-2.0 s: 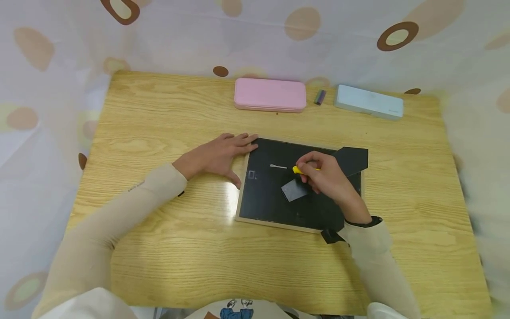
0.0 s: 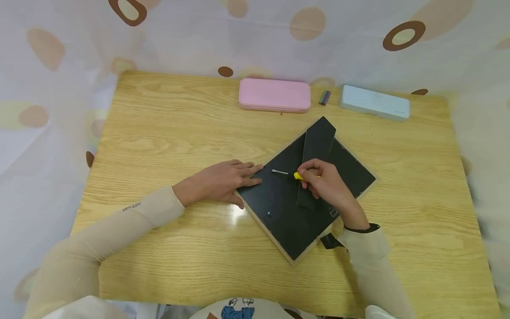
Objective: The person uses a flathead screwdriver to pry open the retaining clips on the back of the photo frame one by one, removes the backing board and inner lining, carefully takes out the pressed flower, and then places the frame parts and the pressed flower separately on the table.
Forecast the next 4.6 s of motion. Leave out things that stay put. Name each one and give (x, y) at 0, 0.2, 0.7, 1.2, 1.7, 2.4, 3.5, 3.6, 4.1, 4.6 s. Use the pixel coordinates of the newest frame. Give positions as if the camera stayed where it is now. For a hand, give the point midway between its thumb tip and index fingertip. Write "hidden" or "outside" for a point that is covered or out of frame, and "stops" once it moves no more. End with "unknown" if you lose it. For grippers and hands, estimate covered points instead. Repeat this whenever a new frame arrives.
yellow-handled flathead screwdriver: (297, 175) (297, 176) (296, 178) (293, 186) (291, 191) (287, 193) (284, 190) (282, 190) (274, 185) hidden
left hand: (259, 194) (261, 195) (266, 206) (267, 217) (258, 214) stops
right hand: (303, 171) (302, 171) (302, 174) (297, 184) (294, 192) (291, 193) (283, 192) (282, 192) (274, 187) (267, 185)

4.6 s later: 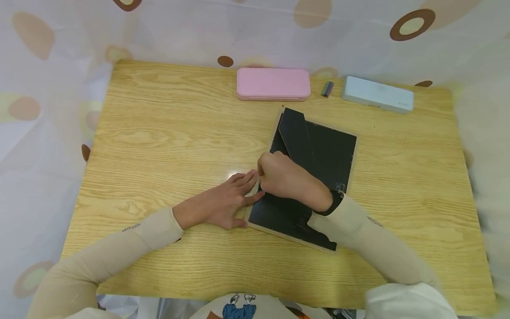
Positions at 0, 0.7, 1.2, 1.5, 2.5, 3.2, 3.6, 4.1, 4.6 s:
yellow-handled flathead screwdriver: hidden hidden (289, 181) (302, 180) (309, 183) (306, 184) (310, 183) (306, 184) (298, 181)
wooden photo frame: (303, 180) (303, 180) (303, 180) (303, 180) (304, 183) (306, 190) (310, 195) stops
black backing board with stand: (303, 180) (303, 180) (303, 180) (303, 180) (304, 182) (306, 189) (310, 194) stops
left hand: (261, 207) (262, 207) (261, 207) (261, 207) (269, 184) (270, 200) (273, 209) (264, 179) (270, 176)
right hand: (269, 180) (266, 176) (286, 181) (304, 180) (313, 181) (311, 182) (313, 182) (311, 183) (302, 181)

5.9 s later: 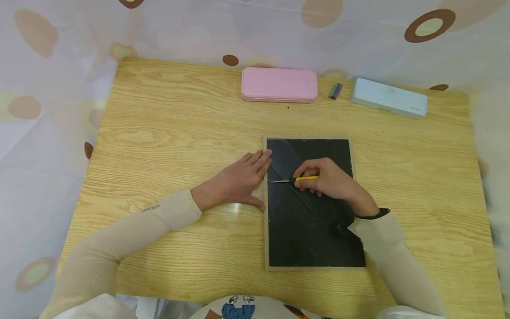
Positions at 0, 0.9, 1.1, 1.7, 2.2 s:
yellow-handled flathead screwdriver: (296, 179) (292, 176) (289, 175) (273, 180) hidden
right hand: (299, 181) (294, 178) (292, 177) (277, 179) (265, 182)

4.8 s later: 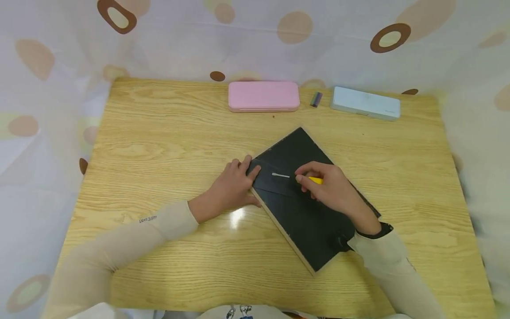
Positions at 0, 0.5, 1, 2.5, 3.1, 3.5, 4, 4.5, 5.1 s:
yellow-handled flathead screwdriver: (298, 178) (292, 176) (286, 180) (284, 181) (280, 179) (272, 178) (267, 176) (263, 176) (262, 175)
wooden photo frame: (311, 197) (316, 182) stops
black backing board with stand: (311, 197) (316, 182) stops
left hand: (266, 186) (272, 191) (268, 196) (263, 197) stops
right hand: (301, 178) (294, 176) (289, 180) (285, 181) (279, 180) (275, 173) (270, 169) (265, 169) (264, 167)

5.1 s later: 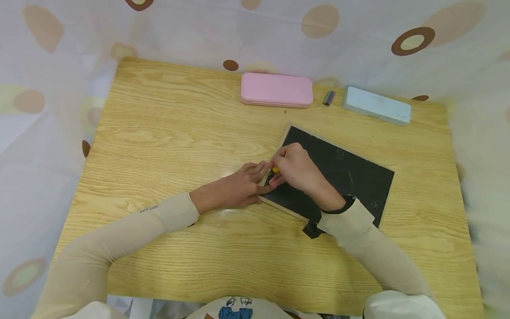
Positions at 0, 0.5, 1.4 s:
yellow-handled flathead screwdriver: (275, 171) (308, 168) (347, 127)
left hand: (272, 193) (276, 193) (308, 138)
right hand: (277, 164) (315, 161) (357, 131)

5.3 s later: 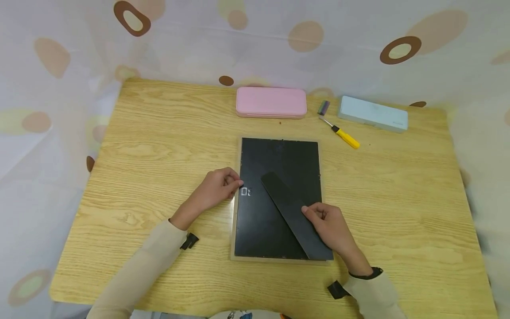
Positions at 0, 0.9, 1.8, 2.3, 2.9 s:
black backing board with stand: (282, 197) (282, 195) (281, 191) (275, 185) (267, 184)
left hand: (248, 182) (248, 192) (246, 196) (240, 193) (231, 188)
right hand: (307, 210) (308, 208) (307, 206) (322, 204) (312, 207)

